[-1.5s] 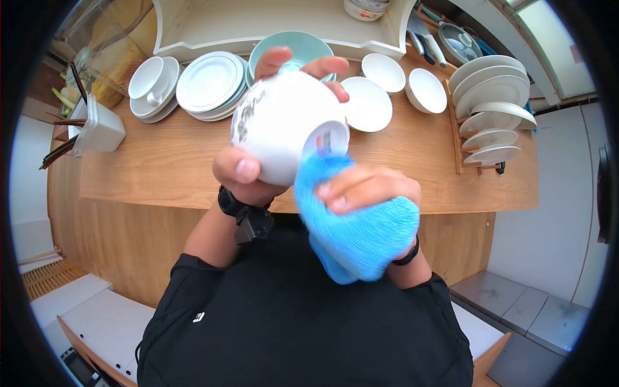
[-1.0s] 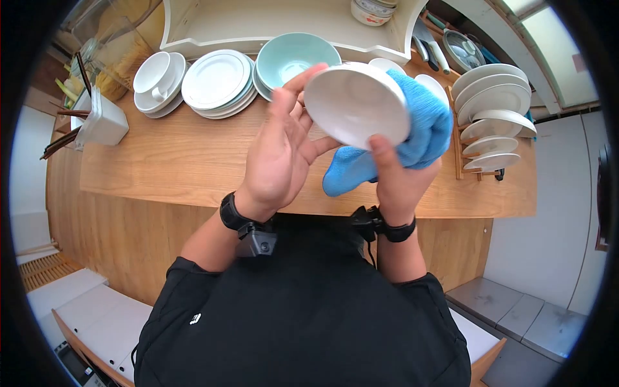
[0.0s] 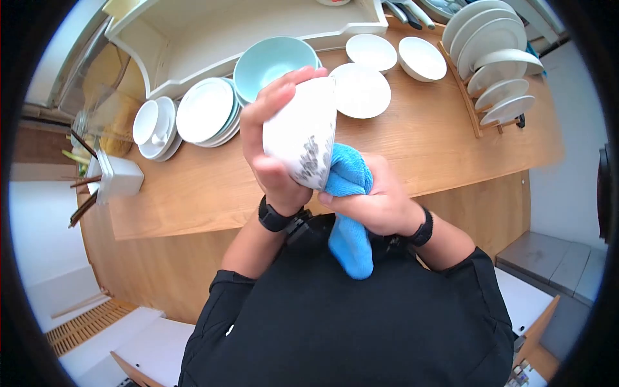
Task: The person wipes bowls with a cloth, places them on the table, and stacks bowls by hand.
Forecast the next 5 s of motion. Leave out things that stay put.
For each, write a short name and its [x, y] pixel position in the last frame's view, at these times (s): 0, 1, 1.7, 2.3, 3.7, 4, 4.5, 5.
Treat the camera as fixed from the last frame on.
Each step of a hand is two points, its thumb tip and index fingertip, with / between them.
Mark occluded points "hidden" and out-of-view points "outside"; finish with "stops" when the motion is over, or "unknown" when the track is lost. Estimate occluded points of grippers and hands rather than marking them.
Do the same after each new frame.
white bowl with dark floral pattern: [302, 133] [279, 131] [288, 154] [307, 143] [306, 176] [290, 168] [323, 175] [295, 160]
blue cloth: [349, 198] [336, 196] [317, 141] [364, 190] [339, 160] [368, 137] [371, 189] [340, 166]
left hand: [243, 151]/[295, 74] [206, 186]/[261, 89] [246, 108]/[297, 102] [337, 181]/[299, 105] [257, 126]/[323, 127] [238, 127]/[319, 121] [294, 163]/[322, 119] [229, 137]/[289, 133]
right hand: [326, 207]/[309, 179] [313, 214]/[289, 170] [339, 151]/[306, 139] [341, 128]/[330, 140] [358, 153]/[326, 151] [368, 155]/[344, 109] [357, 180]/[345, 162] [319, 216]/[323, 144]

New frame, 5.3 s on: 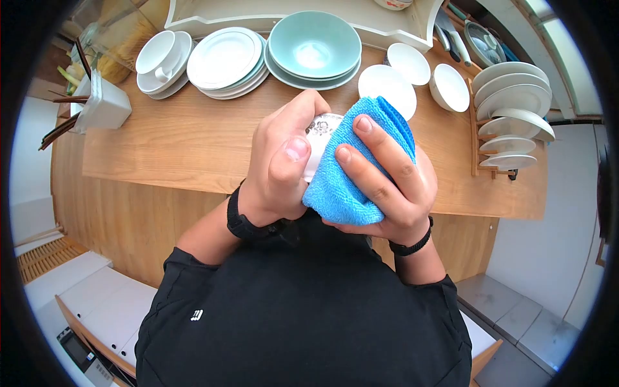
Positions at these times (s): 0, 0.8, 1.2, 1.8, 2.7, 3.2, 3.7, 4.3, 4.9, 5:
white bowl with dark floral pattern: [324, 143] [364, 128] [380, 154] [365, 159] [409, 187] [339, 136] [344, 118] [336, 129] stops
white bowl with faint gray leaf pattern: [449, 88] [449, 88] [449, 88] [449, 88] [449, 88] [449, 88] [449, 88] [449, 88] [466, 94] [468, 86]
blue cloth: [356, 164] [423, 147] [415, 120] [409, 142] [378, 114] [442, 191] [465, 181] [450, 172] [459, 182] [458, 183]
left hand: [307, 140]/[319, 133] [274, 96]/[329, 92] [346, 103]/[362, 122] [334, 88]/[386, 120] [415, 242]/[410, 223] [332, 179]/[332, 174] [345, 159]/[342, 151] [447, 109]/[461, 92] [455, 107]/[480, 83] [457, 102]/[487, 75]
right hand: [322, 212]/[342, 150] [378, 159]/[416, 104] [410, 147]/[391, 87] [389, 171]/[394, 107] [409, 152]/[366, 125] [438, 199]/[435, 175] [489, 182]/[474, 153] [452, 176]/[447, 148] [469, 185]/[457, 156] [468, 184]/[455, 157]

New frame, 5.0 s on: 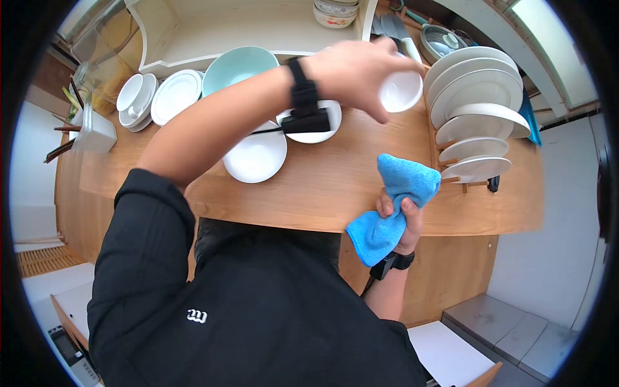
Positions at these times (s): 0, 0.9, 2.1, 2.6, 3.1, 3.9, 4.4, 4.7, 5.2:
white bowl with faint gray leaf pattern: [400, 89] [169, 13] outside [178, 6] [199, 12] outside [235, 20] [213, 32] [196, 53]
blue cloth: [397, 201] outside [257, 1] [188, 34] [210, 48] [185, 69] outside outside [213, 15]
left hand: [381, 109]/[417, 70] [92, 46]/outside [158, 1]/outside [126, 3]/outside outside outside outside outside [190, 17]/[206, 11]
right hand: [407, 201]/[395, 172] [249, 32]/outside [214, 28]/outside [180, 52]/[179, 27] [216, 54]/[198, 42] [193, 86]/[176, 61] outside [188, 47]/outside [193, 60]/[181, 15]

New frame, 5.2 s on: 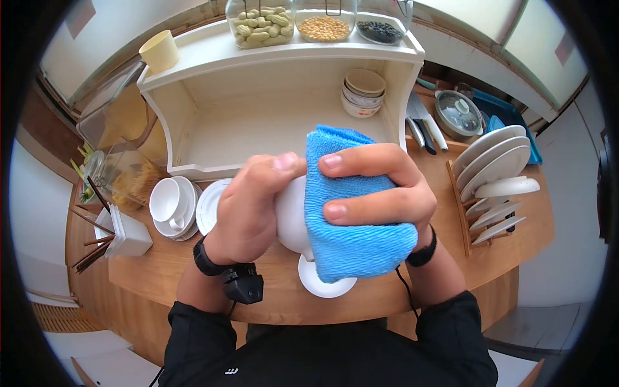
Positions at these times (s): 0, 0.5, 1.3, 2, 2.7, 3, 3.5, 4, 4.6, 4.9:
white bowl with faint gray leaf pattern: [298, 213] [324, 165] [319, 185] [311, 200] [328, 194] [323, 172] [328, 193] [329, 151] [325, 162] [341, 166]
blue cloth: [353, 206] [386, 155] [391, 192] [365, 224] [377, 174] [388, 163] [370, 167] [384, 147] [387, 160] [403, 153]
left hand: [281, 167]/[300, 162] [254, 126]/[315, 124] [238, 140]/[315, 130] [255, 125]/[295, 184] [282, 111]/[350, 139] [256, 115]/[334, 122] [287, 107]/[356, 132] [270, 113]/[333, 114] [258, 118]/[321, 114] [289, 107]/[345, 117]
right hand: [328, 246]/[328, 214] [351, 191]/[360, 104] [348, 229]/[384, 144] [324, 238]/[349, 233] [361, 210]/[344, 160] [343, 201]/[363, 123] [353, 194]/[342, 137] [366, 154]/[360, 108] [360, 167]/[367, 116] [375, 171]/[377, 115]

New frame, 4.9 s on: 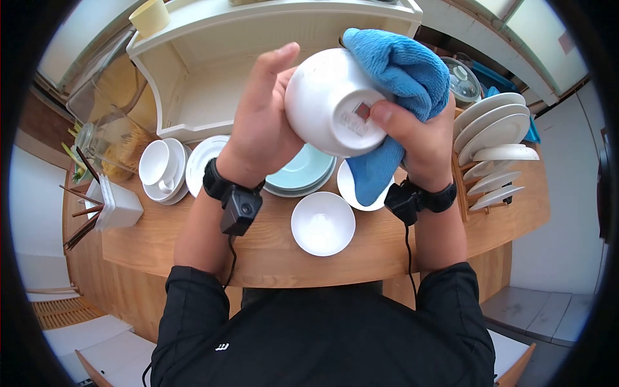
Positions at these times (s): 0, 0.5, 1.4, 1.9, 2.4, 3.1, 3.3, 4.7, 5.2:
white bowl with faint gray leaf pattern: [336, 103] [324, 101] [346, 112] [352, 85] [324, 89] [325, 102] [335, 111] [343, 145] [303, 90]
blue cloth: [401, 87] [379, 94] [398, 90] [402, 98] [377, 101] [385, 95] [371, 101] [393, 195] [317, 118]
left hand: [281, 44]/[339, 58] [273, 66]/[326, 60] [292, 56]/[351, 72] [273, 57]/[318, 75] [285, 78]/[287, 61] [275, 55]/[331, 56] [315, 99]/[342, 82] [383, 212]/outside [202, 49]/[289, 43]
right hand: [372, 104]/[372, 51] [353, 95]/[365, 57] [379, 121]/[382, 53] [413, 85]/[381, 68] [379, 86]/[348, 59] [379, 94]/[354, 59] [378, 102]/[343, 79] [321, 193]/[324, 143] [339, 124]/[311, 107]

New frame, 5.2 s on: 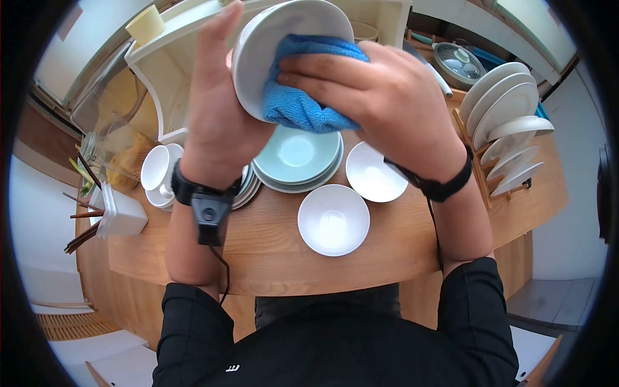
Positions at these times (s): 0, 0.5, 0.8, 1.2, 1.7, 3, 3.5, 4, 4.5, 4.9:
white bowl with faint gray leaf pattern: [290, 60] [286, 56] [330, 67] [287, 76] [287, 54] [248, 110] [232, 132] [216, 80] [238, 264] [251, 272]
blue cloth: [309, 89] [350, 142] [390, 170] [316, 99] [377, 97] [310, 126] [332, 152] [510, 150] [395, 280] [374, 284]
left hand: [185, 31]/[269, 14] [294, 102]/outside [337, 161]/outside [175, 57]/[238, 27] [322, 80]/[184, 12] [133, 134]/[188, 24] [240, 157]/[194, 34] [138, 93]/[187, 37] [199, 276]/[216, 243] [272, 293]/[228, 277]
right hand: [335, 94]/[301, 76] [311, 168]/[287, 146] [335, 146]/[303, 101] [324, 129]/[296, 95] [336, 136]/[312, 83] [307, 138]/[294, 103] [327, 197]/[276, 140] [562, 122]/[501, 60] [395, 270]/[375, 220] [362, 264]/[356, 253]

